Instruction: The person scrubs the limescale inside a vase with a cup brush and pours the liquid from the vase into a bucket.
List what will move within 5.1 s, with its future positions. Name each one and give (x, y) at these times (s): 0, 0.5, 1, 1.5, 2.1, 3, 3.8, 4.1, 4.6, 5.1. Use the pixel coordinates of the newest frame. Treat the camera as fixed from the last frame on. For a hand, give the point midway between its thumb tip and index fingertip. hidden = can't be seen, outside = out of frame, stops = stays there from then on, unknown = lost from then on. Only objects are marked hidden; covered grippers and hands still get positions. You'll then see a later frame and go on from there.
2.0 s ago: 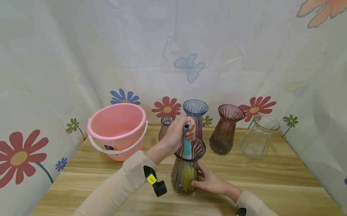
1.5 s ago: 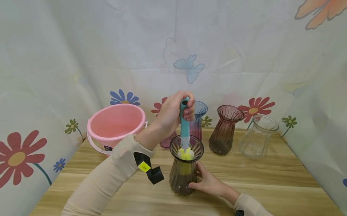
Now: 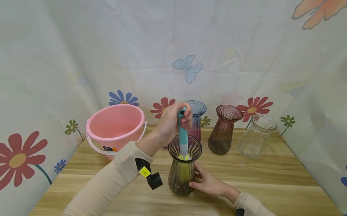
cup brush with yellow sponge and teal handle: (184, 148) (184, 152) (185, 159) (185, 149) (184, 151) (182, 142) (185, 156) (185, 159) (185, 153) (183, 139)
left hand: (188, 111) (188, 115) (191, 126) (190, 112) (188, 115) (184, 106) (188, 122) (189, 127) (189, 116) (189, 98)

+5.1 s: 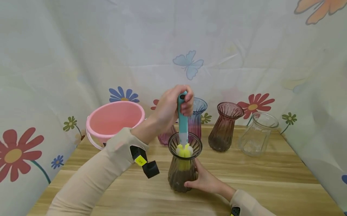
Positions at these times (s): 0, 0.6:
cup brush with yellow sponge and teal handle: (183, 136) (174, 96)
left hand: (189, 95) (169, 43)

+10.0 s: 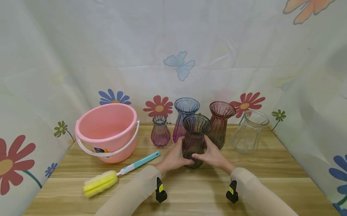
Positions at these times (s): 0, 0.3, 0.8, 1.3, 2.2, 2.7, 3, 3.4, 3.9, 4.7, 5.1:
red and gray ribbed glass vase: (218, 126) (218, 126) (218, 126) (218, 126) (220, 133) (230, 148) (227, 160) (211, 167) (187, 168) (178, 163) (177, 163)
left hand: (192, 147) (192, 147) (190, 146) (185, 149) (193, 160) (206, 162) (214, 162) (210, 165) (189, 166) (177, 162) (162, 154)
right hand: (197, 142) (199, 141) (218, 131) (223, 122) (221, 126) (230, 140) (227, 153) (210, 161) (187, 162) (179, 156) (180, 159)

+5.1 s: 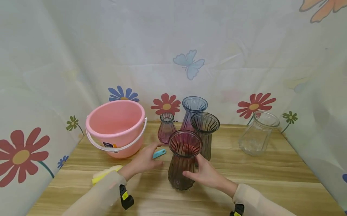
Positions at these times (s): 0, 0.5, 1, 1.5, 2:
cup brush with yellow sponge and teal handle: (129, 167) (129, 168) (127, 166) (130, 153) (147, 100)
left hand: (168, 152) (165, 153) (165, 146) (163, 125) (155, 61)

